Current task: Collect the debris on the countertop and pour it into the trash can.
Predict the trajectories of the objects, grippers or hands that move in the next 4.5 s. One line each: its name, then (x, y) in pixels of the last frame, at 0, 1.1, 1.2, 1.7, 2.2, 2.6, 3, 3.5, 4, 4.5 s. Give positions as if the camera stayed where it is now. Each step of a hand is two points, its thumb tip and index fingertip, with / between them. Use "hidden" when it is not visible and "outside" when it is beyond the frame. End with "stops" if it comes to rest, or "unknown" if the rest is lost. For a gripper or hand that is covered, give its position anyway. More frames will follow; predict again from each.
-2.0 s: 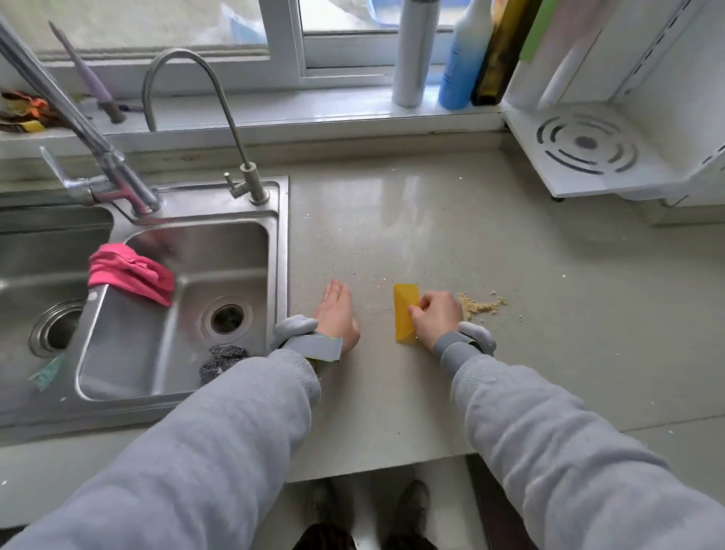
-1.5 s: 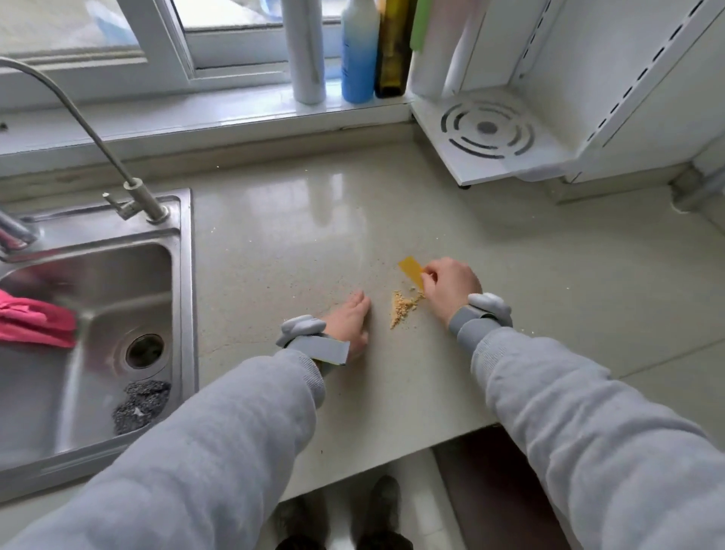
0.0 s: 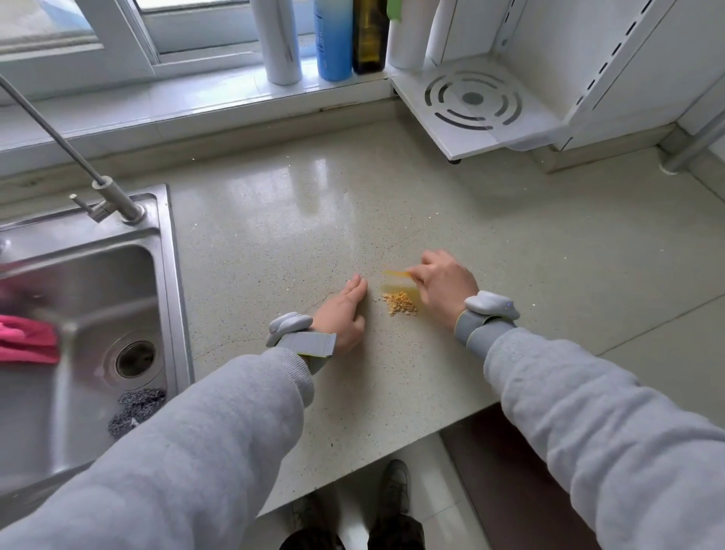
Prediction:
yellow plastic scraper card: (400, 276) (421, 297) (421, 295) (384, 306) (248, 433) outside outside outside outside outside
pile of tan crumbs: (399, 303) hidden hidden (376, 304) (236, 436) outside outside outside outside outside
left hand: (355, 313)/(364, 271) (417, 293)/(415, 272) (414, 289)/(414, 272) (339, 275)/(373, 275) (170, 449)/(215, 406) outside outside outside outside outside
right hand: (415, 269)/(408, 271) (416, 317)/(409, 320) (410, 317)/(404, 321) (391, 316)/(388, 316) (263, 434)/(262, 435) outside outside outside outside outside

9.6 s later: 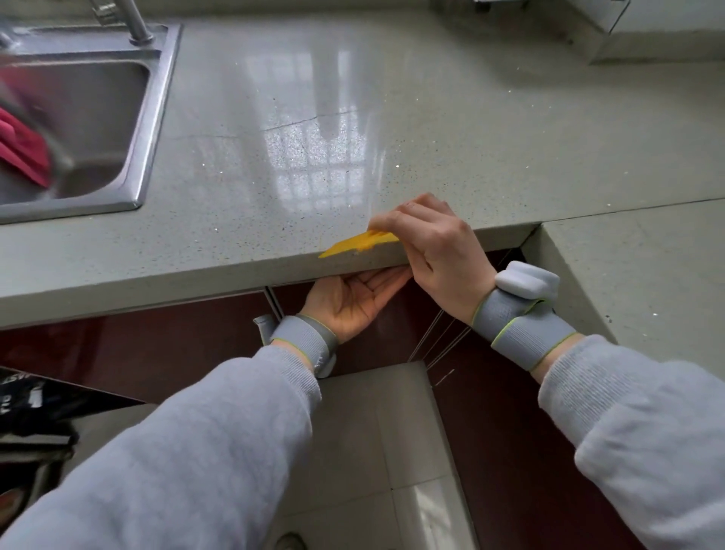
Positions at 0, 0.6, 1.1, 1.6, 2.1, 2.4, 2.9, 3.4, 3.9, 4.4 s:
yellow plastic scraper card: (358, 243) (350, 233) (242, 350) outside outside outside outside outside outside outside
small clump of tan crumbs: (365, 246) (352, 307) (269, 399) outside outside hidden hidden hidden hidden hidden
left hand: (364, 250)/(401, 250) (368, 275)/(396, 271) (269, 345)/(288, 342) outside outside outside outside outside outside outside
right hand: (402, 227)/(373, 225) (393, 229)/(369, 218) (277, 345)/(264, 337) outside outside outside outside outside outside outside

